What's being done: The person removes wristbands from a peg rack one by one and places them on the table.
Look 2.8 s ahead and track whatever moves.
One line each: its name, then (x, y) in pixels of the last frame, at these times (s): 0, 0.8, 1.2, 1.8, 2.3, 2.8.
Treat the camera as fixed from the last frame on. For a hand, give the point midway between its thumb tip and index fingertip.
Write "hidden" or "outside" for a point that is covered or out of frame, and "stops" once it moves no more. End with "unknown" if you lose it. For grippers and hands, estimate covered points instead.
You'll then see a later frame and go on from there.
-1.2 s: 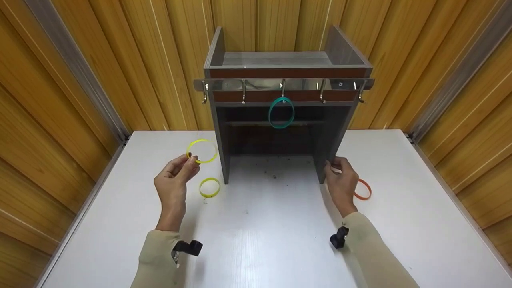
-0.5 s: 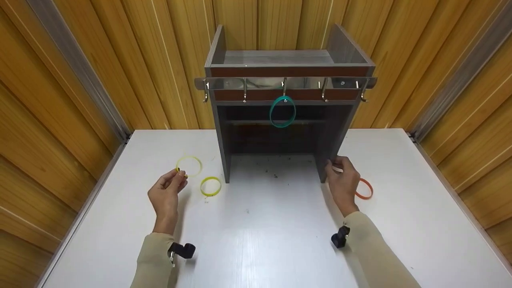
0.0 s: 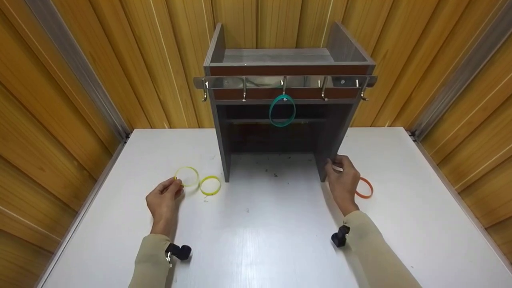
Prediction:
left hand: (182, 182) (183, 190) (182, 191) (195, 178) (209, 167) (226, 158)

